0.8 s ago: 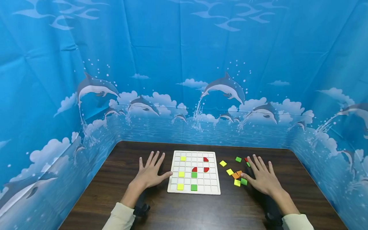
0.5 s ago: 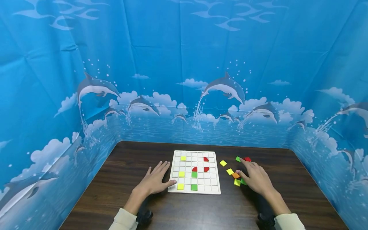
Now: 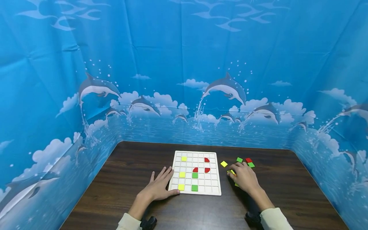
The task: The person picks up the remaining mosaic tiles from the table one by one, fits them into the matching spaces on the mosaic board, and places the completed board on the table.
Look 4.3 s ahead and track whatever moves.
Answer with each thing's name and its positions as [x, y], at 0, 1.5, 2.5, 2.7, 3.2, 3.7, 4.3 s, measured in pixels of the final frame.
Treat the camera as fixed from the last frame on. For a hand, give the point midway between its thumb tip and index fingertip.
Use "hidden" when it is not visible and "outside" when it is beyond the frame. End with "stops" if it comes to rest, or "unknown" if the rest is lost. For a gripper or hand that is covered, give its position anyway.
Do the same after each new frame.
yellow square tile: [231, 172] [225, 170] [202, 165] [198, 166] [191, 165] [187, 165] [183, 164]
right hand: [225, 173] [220, 174] [198, 168] [194, 168] [187, 166] [182, 166] [179, 166]

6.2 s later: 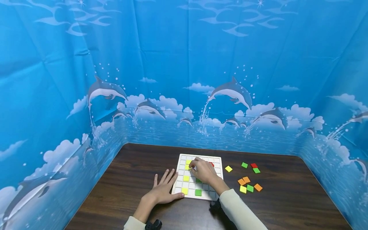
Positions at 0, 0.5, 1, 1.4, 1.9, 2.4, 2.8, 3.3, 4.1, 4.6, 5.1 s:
yellow square tile: [228, 169] [228, 169] [228, 169] [228, 169] [228, 169] [228, 168] [228, 168] [229, 168] [225, 169] [220, 168] [214, 168]
right hand: [186, 169] [198, 170] [212, 168] [223, 167] [225, 170] [224, 171] [225, 172] [226, 172] [223, 172] [217, 172] [211, 172]

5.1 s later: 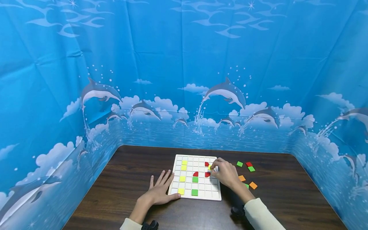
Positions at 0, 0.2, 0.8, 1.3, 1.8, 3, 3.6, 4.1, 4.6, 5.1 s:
yellow square tile: [210, 168] [207, 168] [200, 168] [192, 169] [187, 170] [183, 172] stops
right hand: [207, 172] [205, 172] [196, 171] [189, 172] [184, 172] [180, 174] [181, 174] [180, 176] [182, 175] [187, 176]

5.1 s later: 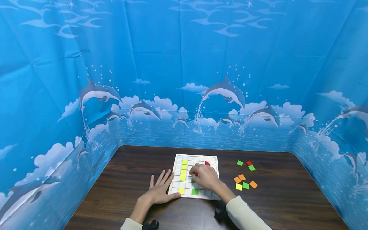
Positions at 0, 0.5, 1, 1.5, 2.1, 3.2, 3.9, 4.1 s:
yellow square tile: [239, 187] [239, 187] [239, 187] [239, 187] [239, 187] [238, 187] [234, 185] [231, 183]
right hand: [187, 175] [196, 176] [211, 180] [228, 186] [235, 194] [235, 192] [232, 189] [229, 188]

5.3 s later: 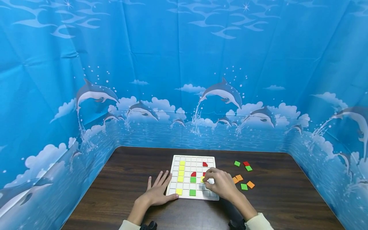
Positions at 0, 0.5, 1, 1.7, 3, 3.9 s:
yellow square tile: [204, 180] [194, 180] [187, 180] [180, 184] stops
right hand: [200, 183] [192, 184] [184, 184] [177, 186] [176, 189] [184, 185]

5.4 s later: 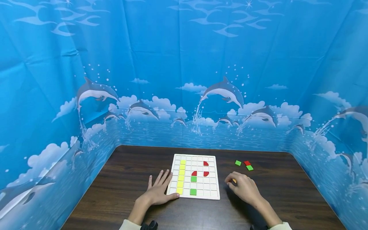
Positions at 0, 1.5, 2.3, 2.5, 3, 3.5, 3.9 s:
green square tile: hidden [244, 187] [243, 187] [243, 187] [242, 186] [237, 185] [232, 183]
right hand: [222, 184] [240, 192] [240, 192] [240, 192] [239, 191] [235, 188] [230, 186]

